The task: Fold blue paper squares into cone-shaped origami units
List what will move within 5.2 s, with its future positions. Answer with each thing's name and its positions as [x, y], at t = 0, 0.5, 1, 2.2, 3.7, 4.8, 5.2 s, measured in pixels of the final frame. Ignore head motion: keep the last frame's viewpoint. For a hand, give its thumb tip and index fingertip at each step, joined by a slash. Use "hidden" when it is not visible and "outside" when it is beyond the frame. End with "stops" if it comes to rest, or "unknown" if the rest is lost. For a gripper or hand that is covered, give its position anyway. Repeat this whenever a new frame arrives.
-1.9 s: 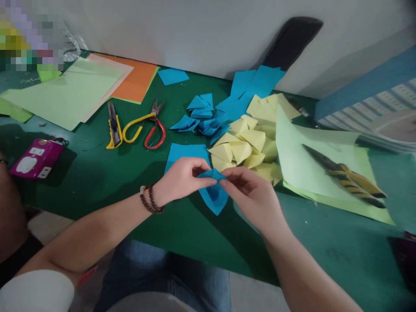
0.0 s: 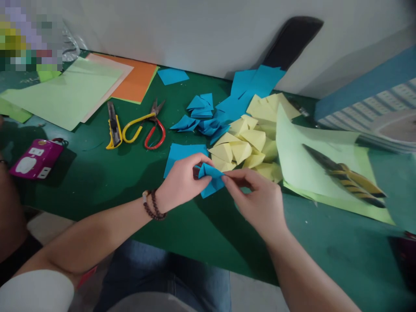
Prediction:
folded blue paper piece: [212, 177] [207, 178] [214, 177] [232, 169] [223, 177] [224, 183] [224, 183]
left hand: [208, 178]/[213, 170] [204, 183]/[214, 177] [210, 174]/[215, 172] [226, 186]/[224, 146] [225, 180]/[226, 159] [226, 179]/[227, 164] [227, 179]/[224, 166]
right hand: [225, 177]/[222, 179] [219, 181]/[220, 187] [232, 181]/[228, 187] [260, 169]/[260, 151] [223, 187]/[229, 155] [223, 191]/[223, 162] [227, 184]/[223, 158]

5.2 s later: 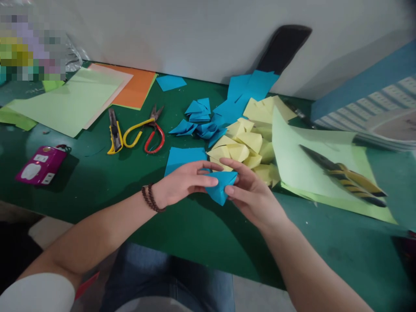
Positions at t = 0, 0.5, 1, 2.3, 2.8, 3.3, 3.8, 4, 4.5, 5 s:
folded blue paper piece: [221, 185] [219, 190] [218, 196] [227, 171] [251, 163] [207, 149] [205, 158] [204, 159] [195, 155] [198, 151]
blue origami cone unit: [182, 129] [182, 129] [182, 129] [187, 129] [211, 155] [194, 154] [189, 152] [190, 154] [181, 151] hidden
left hand: [224, 182]/[221, 168] [224, 179]/[211, 182] [225, 189]/[215, 186] [176, 130]/[179, 130] [196, 155]/[206, 160] [192, 155]/[201, 152] [194, 154]/[187, 151] [193, 157]/[192, 143] [185, 152]/[182, 149] [187, 152]/[193, 145]
right hand: [224, 186]/[220, 161] [231, 177]/[229, 159] [225, 179]/[224, 162] [231, 182]/[237, 176] [245, 172]/[251, 173] [218, 161]/[210, 158] [212, 162]/[207, 155] [216, 159]/[208, 154] [205, 151]/[204, 147] [197, 155]/[209, 142]

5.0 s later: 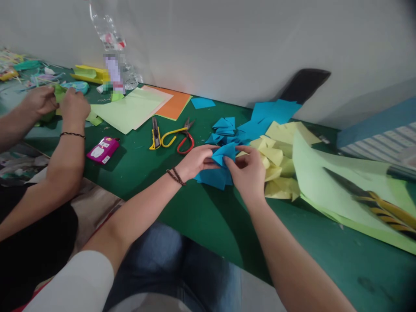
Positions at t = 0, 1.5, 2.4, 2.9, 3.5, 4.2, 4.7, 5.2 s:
left hand: [215, 154]/[222, 149] [218, 161]/[224, 162] [215, 141]/[220, 153] [225, 154]/[220, 153] [222, 152]/[218, 153] [216, 137]/[232, 144] [222, 163]/[234, 146] [223, 156]/[221, 154]
right hand: [224, 157]/[235, 149] [227, 156]/[230, 154] [238, 154]/[241, 154] [233, 158]/[237, 158] [229, 159]/[226, 157] [228, 157]/[231, 158] [227, 156]/[226, 159] [227, 157]/[226, 158]

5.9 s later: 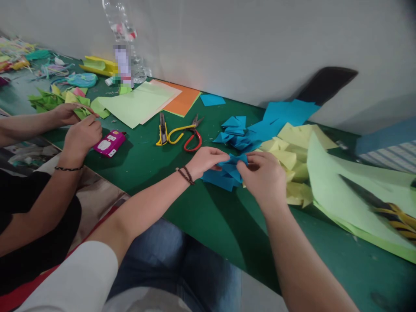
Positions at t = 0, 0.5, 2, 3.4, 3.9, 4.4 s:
folded blue paper piece: [234, 165] [234, 166] [234, 160] [223, 166] [220, 172] [225, 159]
left hand: [232, 157]/[228, 159] [232, 159]/[229, 162] [235, 157]/[236, 156] [235, 168]/[231, 164] [234, 174]/[228, 169] [232, 160]/[227, 154]
right hand: [240, 162]/[240, 165] [240, 164]/[242, 168] [242, 162]/[242, 156] [234, 174]/[228, 165] [220, 182]/[217, 169] [218, 171]/[232, 158]

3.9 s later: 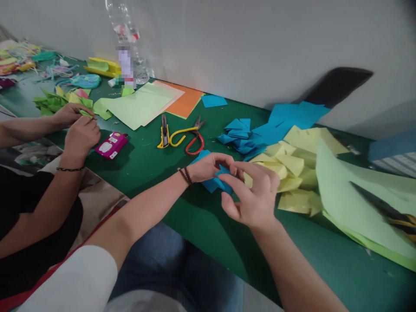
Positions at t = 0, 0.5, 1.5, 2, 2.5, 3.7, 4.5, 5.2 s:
folded blue paper piece: [223, 178] [228, 165] [234, 163] [231, 163] [231, 163] [230, 163] [232, 166] [231, 173]
left hand: [237, 181]/[231, 175] [236, 166]/[231, 159] [237, 164]/[238, 159] [231, 163]/[236, 160] [234, 164]/[233, 161] [232, 161]/[226, 160] [233, 165]/[227, 164] [233, 174]/[230, 171]
right hand: [222, 189]/[219, 175] [220, 177]/[235, 164] [242, 165]/[243, 162] [239, 168]/[239, 163] [237, 166]/[236, 162] [239, 161]/[236, 162] [239, 166]/[238, 162] [238, 170]/[236, 163]

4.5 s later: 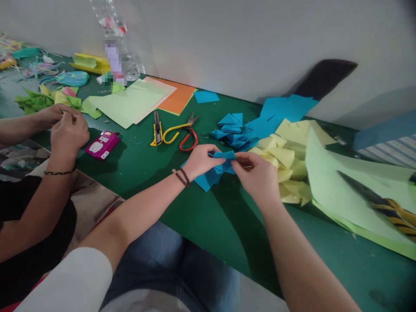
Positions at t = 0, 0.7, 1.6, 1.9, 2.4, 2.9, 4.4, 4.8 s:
left hand: [226, 160]/[220, 159] [227, 169]/[224, 166] [222, 164]/[229, 156] [221, 161]/[224, 161] [228, 157]/[215, 161] [229, 161]/[220, 164] [229, 166]/[221, 166] [231, 167]/[220, 167]

